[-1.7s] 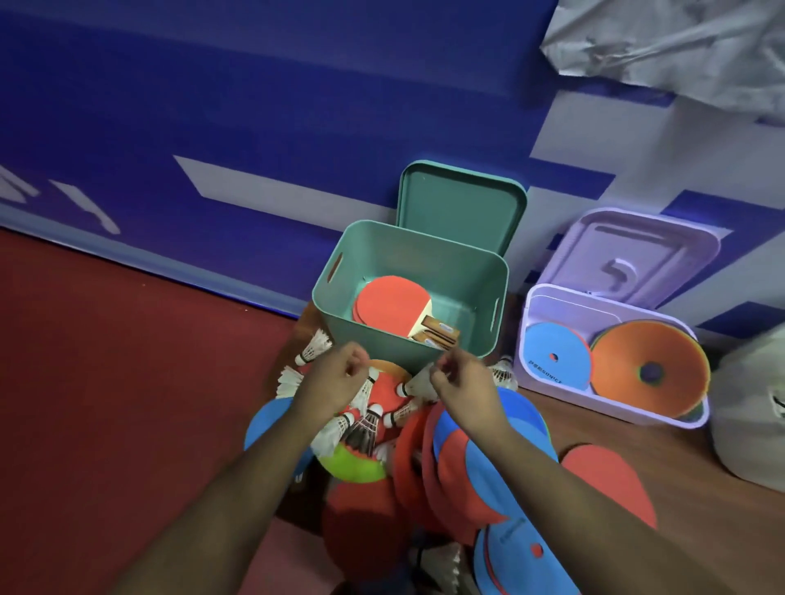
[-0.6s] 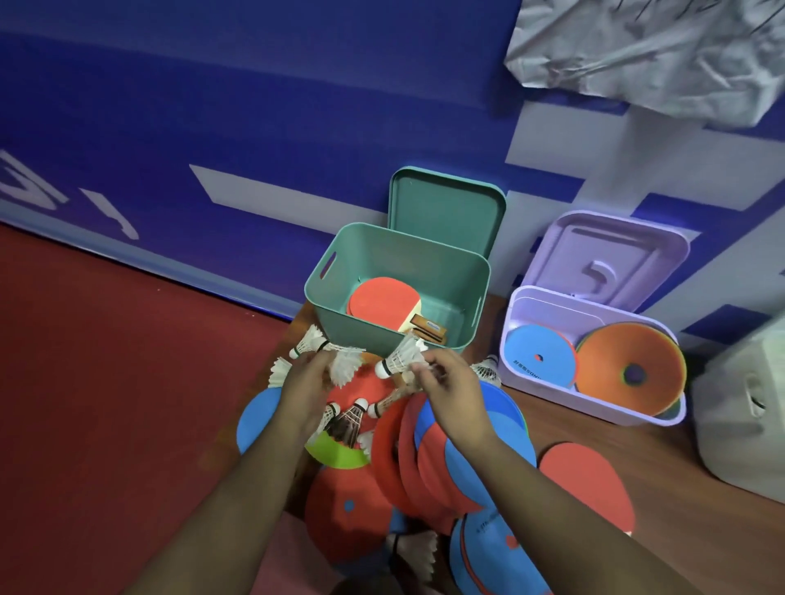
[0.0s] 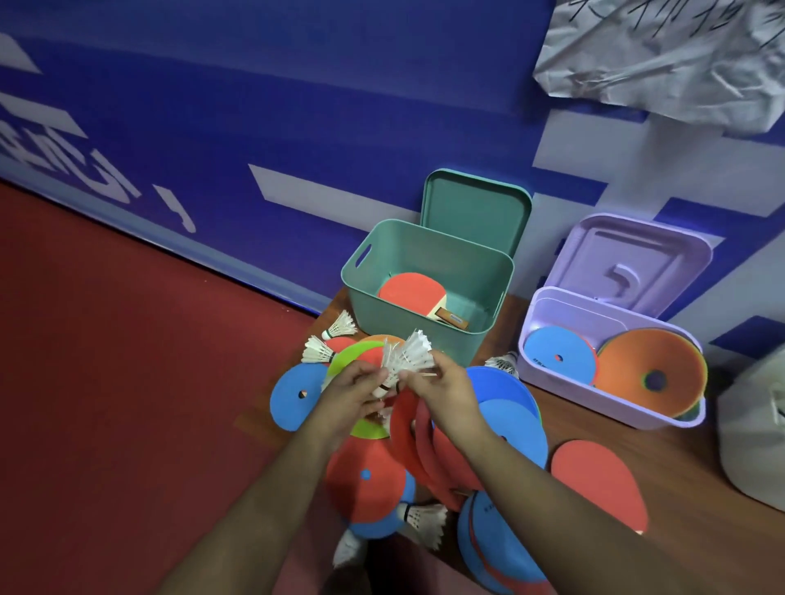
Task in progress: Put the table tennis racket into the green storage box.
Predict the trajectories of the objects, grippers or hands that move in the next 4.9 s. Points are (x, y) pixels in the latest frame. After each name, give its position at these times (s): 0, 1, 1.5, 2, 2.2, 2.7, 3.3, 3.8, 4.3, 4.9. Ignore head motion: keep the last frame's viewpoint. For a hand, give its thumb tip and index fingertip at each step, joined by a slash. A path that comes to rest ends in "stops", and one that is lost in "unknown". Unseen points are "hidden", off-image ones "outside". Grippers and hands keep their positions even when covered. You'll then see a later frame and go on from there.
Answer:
stack of white shuttlecocks: (407, 355) (357, 334) (321, 300) (290, 318) (276, 310) (291, 321) (294, 303) (401, 277) (713, 359) outside
white shuttlecock: (316, 351) (330, 358) (304, 313) hidden hidden hidden hidden hidden hidden hidden
white shuttlecock with green band: (340, 326) (340, 326) hidden hidden hidden (338, 322) (325, 268) (437, 280) hidden hidden
left hand: (388, 371)/(384, 376) (316, 361)/(327, 346) (297, 311)/(303, 298) (277, 343)/(293, 325) (271, 339)/(275, 314) (274, 345)/(277, 319) (277, 327)/(283, 301) (377, 298)/(387, 266) (672, 373)/(679, 342) outside
right hand: (399, 373)/(404, 367) (356, 345)/(356, 345) (319, 311)/(322, 312) (272, 330)/(287, 330) (283, 304)/(287, 300) (327, 317)/(341, 316) (327, 268)/(325, 268) (434, 282)/(437, 277) (758, 371)/(769, 366) outside

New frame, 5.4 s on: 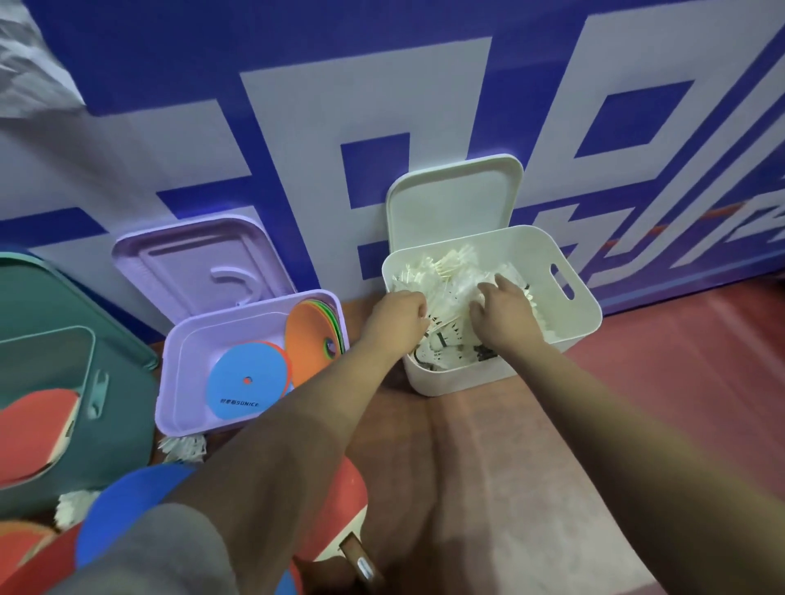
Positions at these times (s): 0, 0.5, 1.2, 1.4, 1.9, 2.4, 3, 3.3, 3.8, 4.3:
blue and red flat disc pair: (189, 541) (189, 541) (196, 539) (193, 536) (196, 524) (209, 526) (225, 502) (182, 501) (171, 523) (169, 514)
left hand: (423, 319)/(419, 319) (239, 448)/(244, 443) outside/(199, 577) outside/(189, 584) (178, 589)/(198, 558) (182, 521)/(189, 502) (193, 513)/(192, 486) (156, 513)/(147, 494) (143, 531)/(137, 514) (137, 523)/(137, 500)
right hand: (475, 304)/(483, 292) (328, 429)/(328, 408) (272, 553)/(306, 531) (246, 557)/(276, 545) (215, 531)/(206, 530) (225, 521)/(221, 502) (269, 516)/(274, 517) outside outside/(305, 589) outside

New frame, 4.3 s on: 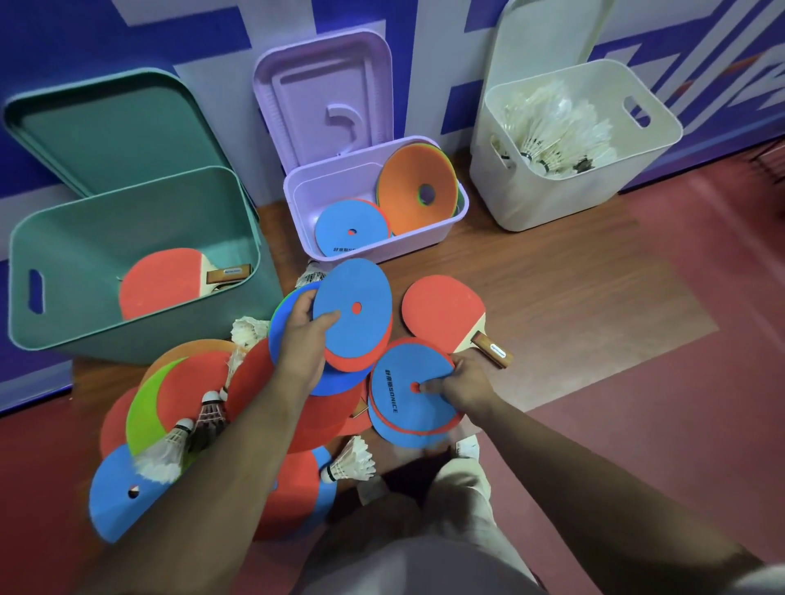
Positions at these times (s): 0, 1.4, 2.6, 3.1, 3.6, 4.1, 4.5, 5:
blue and red flat disc pair: (356, 309) (462, 273) (365, 204) (356, 200) hidden hidden hidden hidden
stack of blue and red flat discs: (415, 388) (442, 294) (365, 221) (358, 221) stops
blue saucer cone stack: (298, 334) (298, 334) (298, 334) (298, 334) (330, 329) (333, 319) (353, 295) (372, 230)
red saucer cone: (258, 386) (258, 386) (258, 386) (258, 386) (258, 386) (258, 386) (333, 373) (288, 337)
left hand: (339, 311)/(336, 293) (434, 297)/(428, 270) (339, 212)/(323, 215) (319, 218)/(310, 206) (300, 352)/(282, 326) (304, 353)/(269, 354) (290, 370)/(250, 367) (234, 352)/(233, 350)
right hand: (416, 390)/(422, 372) (480, 285)/(479, 266) (397, 204)/(387, 192) (384, 203)/(382, 192) (359, 293)/(366, 285) (368, 300)/(361, 305) (390, 273)/(377, 269) (414, 239)/(408, 226)

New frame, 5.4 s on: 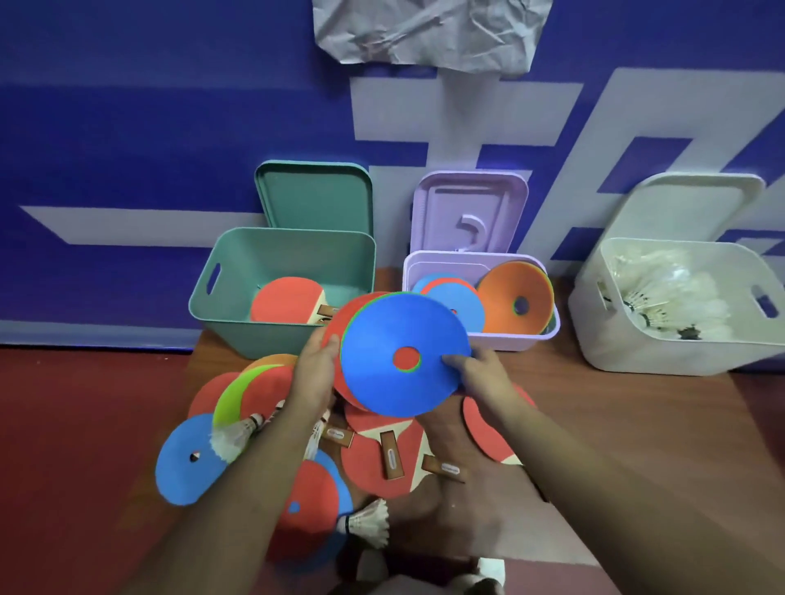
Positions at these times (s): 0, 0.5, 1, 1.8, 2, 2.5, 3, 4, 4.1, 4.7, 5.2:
blue saucer cone stack: (405, 356) (454, 333) (530, 281) (515, 297) stops
red saucer cone: (337, 337) (451, 269) (544, 230) (550, 293) (550, 293) hidden hidden hidden hidden hidden hidden
red table tennis racket: (495, 426) (495, 426) (495, 426) (495, 426) (495, 426) (501, 425) (459, 400) (465, 352) (459, 337) (339, 292) (275, 251)
red table tennis racket: (374, 420) (374, 420) (374, 420) (374, 420) (374, 420) (374, 420) (398, 400) (427, 387) (426, 372) (304, 332) (253, 266)
left hand: (337, 335)/(349, 324) (423, 311)/(422, 301) (494, 271)/(490, 274) (528, 286)/(530, 289) (490, 351)/(500, 356) (484, 417)/(481, 421) (380, 421)/(366, 415) (388, 387)/(386, 362) (386, 372)/(384, 344) (286, 294)/(301, 299) (246, 259)/(245, 260)
right hand: (447, 361)/(443, 351) (489, 335)/(497, 322) (560, 281)/(563, 275) (566, 325)/(564, 319) (556, 377)/(559, 375) (526, 434)/(526, 434) (485, 409)/(482, 404) (498, 358)/(485, 355) (495, 341)/(480, 339) (372, 287)/(365, 281) (299, 292)/(312, 269)

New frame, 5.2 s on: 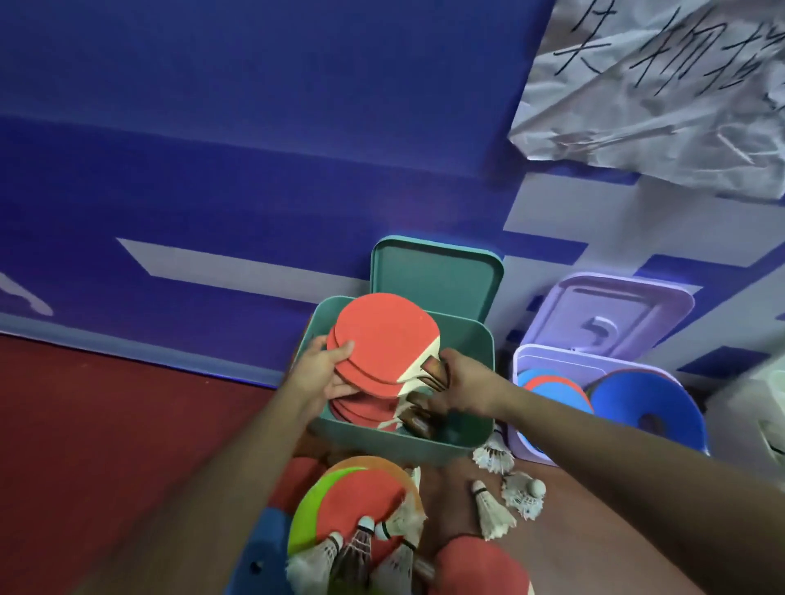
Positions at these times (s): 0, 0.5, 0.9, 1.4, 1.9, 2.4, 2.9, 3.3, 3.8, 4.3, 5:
red table tennis racket: (386, 337) (381, 373) stops
red table tennis racket: (374, 366) (374, 397) (369, 408) hidden hidden hidden hidden hidden hidden hidden hidden
stack of white shuttlecocks: (314, 566) (314, 566) (314, 566) (327, 554) (321, 549) (323, 516) (375, 491) (399, 529) outside outside outside
white shuttlecock: (395, 569) (395, 569) (395, 569) (395, 569) (393, 565) (392, 564) (458, 538) (461, 568) outside hidden hidden
white shuttlecock: outside outside outside outside outside outside outside outside outside outside (415, 571)
left hand: (356, 345)/(349, 341) (360, 388)/(343, 379) (344, 378)/(344, 369) (333, 576)/(315, 547) (317, 585)/(299, 566) (315, 535)/(321, 496) (367, 493)/(370, 461) (404, 540)/(421, 538) outside outside outside
right hand: (420, 400)/(432, 370) (431, 407)/(430, 391) (425, 407)/(436, 389) outside/(433, 579) (392, 582)/(418, 580) (388, 574)/(396, 584) (450, 563)/(464, 553) outside/(470, 594) outside/(472, 569) outside outside

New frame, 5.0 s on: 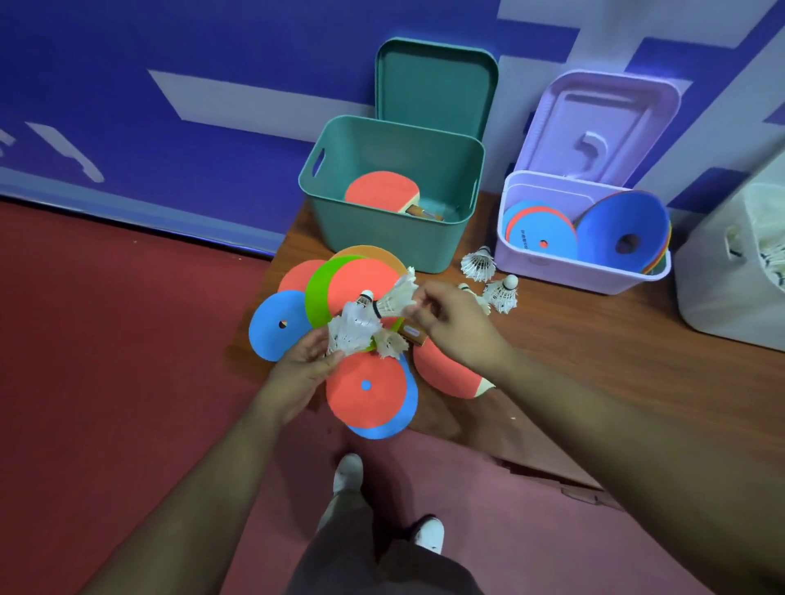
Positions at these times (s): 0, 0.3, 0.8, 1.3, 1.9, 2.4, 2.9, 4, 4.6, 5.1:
stack of white shuttlecocks: (356, 329) (336, 306) (314, 273) (324, 260) (315, 247) (324, 246) (411, 210) outside outside outside
white shuttlecock: (397, 297) (345, 292) hidden hidden hidden hidden hidden hidden hidden hidden
worn cream shuttlecock: (389, 343) (389, 343) (378, 335) (392, 238) (329, 233) (337, 233) (430, 202) hidden hidden hidden
black shuttlecock: (356, 311) (356, 311) (356, 311) (356, 311) (356, 311) (366, 288) (463, 203) outside outside outside
left hand: (348, 359)/(346, 330) (333, 340)/(335, 317) (307, 306)/(309, 283) (311, 290)/(316, 269) (293, 282)/(296, 255) (300, 281)/(306, 255) (380, 244)/(394, 210) outside outside (777, 168)/(779, 161)
right hand: (412, 306)/(419, 313) (348, 301)/(348, 295) (385, 330)/(393, 335) (404, 248)/(400, 250) (342, 260)/(360, 256) (379, 279)/(386, 283) (477, 196)/(476, 201) outside outside outside

